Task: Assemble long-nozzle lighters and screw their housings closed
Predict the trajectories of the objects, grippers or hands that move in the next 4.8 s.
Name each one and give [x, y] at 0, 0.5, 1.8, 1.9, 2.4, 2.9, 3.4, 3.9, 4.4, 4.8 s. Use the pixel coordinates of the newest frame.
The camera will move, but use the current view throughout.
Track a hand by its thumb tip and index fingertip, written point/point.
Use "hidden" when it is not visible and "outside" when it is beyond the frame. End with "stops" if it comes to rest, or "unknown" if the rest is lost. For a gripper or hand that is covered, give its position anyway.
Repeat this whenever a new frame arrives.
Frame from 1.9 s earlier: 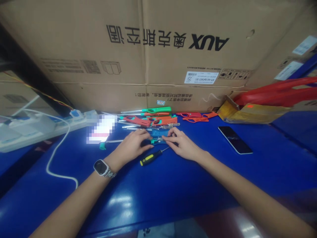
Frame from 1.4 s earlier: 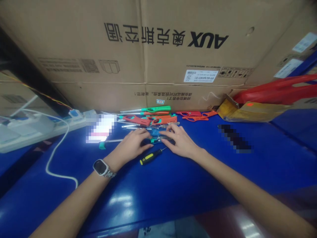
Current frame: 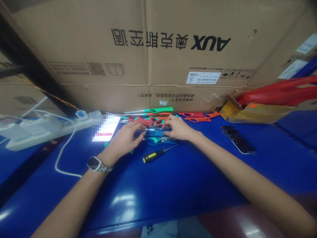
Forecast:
blue lighter housing half: [158, 134] [154, 134] [156, 133] [156, 134] [156, 139] [156, 140] [156, 140] [156, 140] [160, 139] [160, 139]
left hand: [146, 133]/[146, 131] [141, 130]/[141, 131] [150, 133]/[146, 142] [149, 133]/[147, 137] [144, 131]/[144, 132] [143, 134]/[145, 135] [144, 140]/[148, 138] [148, 144]/[148, 137] [155, 146]/[153, 139] [155, 146]/[153, 137]
right hand: [164, 133]/[163, 130] [163, 131]/[164, 132] [161, 138]/[158, 129] [162, 139]/[159, 130] [162, 145]/[161, 138] [161, 145]/[160, 139] [161, 145]/[160, 139] [161, 144]/[161, 141] [160, 143]/[162, 140] [159, 144]/[163, 139]

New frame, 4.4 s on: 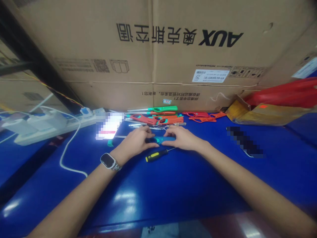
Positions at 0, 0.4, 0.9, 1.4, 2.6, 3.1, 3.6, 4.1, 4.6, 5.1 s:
blue long-nozzle lighter: [158, 140] [157, 140] [161, 138] [158, 137] [156, 127] [151, 132] [149, 139] [137, 139] [149, 137] [149, 133]
black and yellow screwdriver: [157, 155] [157, 155] [157, 155] [157, 155] [157, 155] [157, 155] [157, 155] [160, 153] [174, 133] [160, 140]
left hand: [159, 146]/[156, 138] [158, 145]/[156, 136] [160, 140]/[159, 137] [153, 139]/[156, 134] [154, 114]/[161, 119] [148, 111]/[150, 120] [144, 108]/[147, 121] [132, 108]/[130, 122] [140, 113]/[140, 124] [149, 121]/[150, 127]
right hand: [163, 143]/[166, 140] [162, 143]/[167, 138] [164, 143]/[169, 141] [164, 142]/[170, 141] [159, 129]/[163, 140] [155, 132]/[155, 143] [151, 135]/[155, 147] [162, 159]/[161, 153] [164, 138]/[165, 137] [161, 143]/[164, 140]

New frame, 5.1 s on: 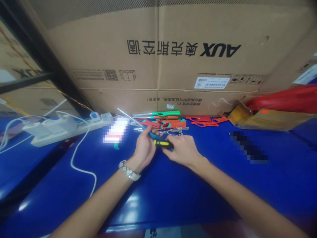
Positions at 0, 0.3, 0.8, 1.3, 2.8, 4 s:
blue long-nozzle lighter: [154, 136] [162, 137] [163, 138] [164, 146] [163, 145] [158, 141]
black and yellow screwdriver: [164, 143] [176, 140] [176, 136] [173, 140] [191, 117] [196, 125]
left hand: [153, 125]/[154, 130] [155, 124]/[161, 127] [155, 125]/[155, 133] [164, 150]/[167, 143] [165, 149]/[166, 140] [158, 145]/[158, 138]
right hand: [164, 146]/[167, 144] [168, 144]/[172, 148] [168, 141]/[172, 145] [167, 148]/[170, 149] [178, 113]/[178, 120] [183, 122]/[183, 131]

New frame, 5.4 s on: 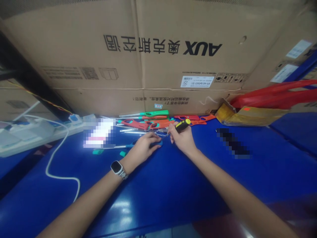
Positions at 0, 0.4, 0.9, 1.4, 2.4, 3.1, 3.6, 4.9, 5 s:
blue long-nozzle lighter: [147, 144] [146, 144] [147, 144] [147, 144] [145, 145] [145, 145] [145, 145] [154, 143] [152, 142]
black and yellow screwdriver: [182, 126] [181, 125] [173, 122] [168, 118] [168, 119] [165, 119] [166, 118] [172, 117] [170, 117]
left hand: [160, 145]/[163, 141] [160, 146]/[163, 141] [160, 145]/[162, 140] [160, 145]/[162, 140] [164, 136]/[164, 138] [163, 135]/[164, 135] [166, 133]/[163, 132] [163, 145]/[166, 139] [160, 144]/[163, 138]
right hand: [169, 124]/[169, 133] [168, 124]/[169, 134] [162, 123]/[166, 136] [157, 122]/[163, 134] [159, 127]/[156, 120] [156, 126]/[162, 122] [158, 128]/[169, 122] [166, 126]/[166, 122] [166, 126]/[165, 124]

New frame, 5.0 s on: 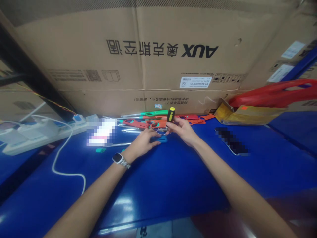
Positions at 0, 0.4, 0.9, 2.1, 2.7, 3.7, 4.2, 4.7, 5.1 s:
black and yellow screwdriver: [170, 116] [171, 116] [165, 115] [161, 115] [166, 115] [167, 116] [164, 114] [175, 111] [170, 128]
left hand: [161, 142]/[163, 137] [159, 143]/[160, 138] [157, 142]/[159, 138] [156, 142]/[159, 138] [157, 142]/[158, 137] [157, 142]/[158, 137] [157, 142]/[158, 138] [157, 142]/[158, 138] [154, 144]/[155, 132]
right hand: [166, 125]/[165, 122] [159, 122]/[166, 120] [157, 121]/[166, 123] [153, 124]/[164, 123] [156, 122]/[164, 121] [158, 123]/[162, 121] [161, 122]/[160, 124] [167, 116]/[172, 119] [167, 132]/[173, 135]

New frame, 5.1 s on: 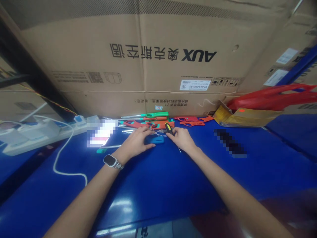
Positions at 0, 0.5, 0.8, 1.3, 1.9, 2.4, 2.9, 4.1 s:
blue long-nozzle lighter: [151, 140] [152, 138] [153, 135] [154, 128] [123, 149] [117, 143] [143, 141] [142, 140]
black and yellow screwdriver: [170, 130] hidden hidden hidden [163, 137] [163, 137] [163, 137] hidden
small teal plastic collar: hidden hidden hidden [124, 152] [132, 144] [139, 138] [176, 119] [150, 134]
left hand: [154, 145]/[155, 133] [152, 142]/[154, 136] [154, 138]/[156, 127] [144, 117]/[152, 121] [128, 117]/[131, 129] [127, 137]/[126, 144] [150, 140]/[146, 143] [151, 139]/[149, 141]
right hand: [167, 134]/[172, 136] [154, 141]/[155, 132] [155, 138]/[158, 138] [157, 133]/[159, 139] [143, 145]/[144, 155] [139, 138]/[141, 137] [175, 114]/[176, 118] [150, 130]/[152, 131]

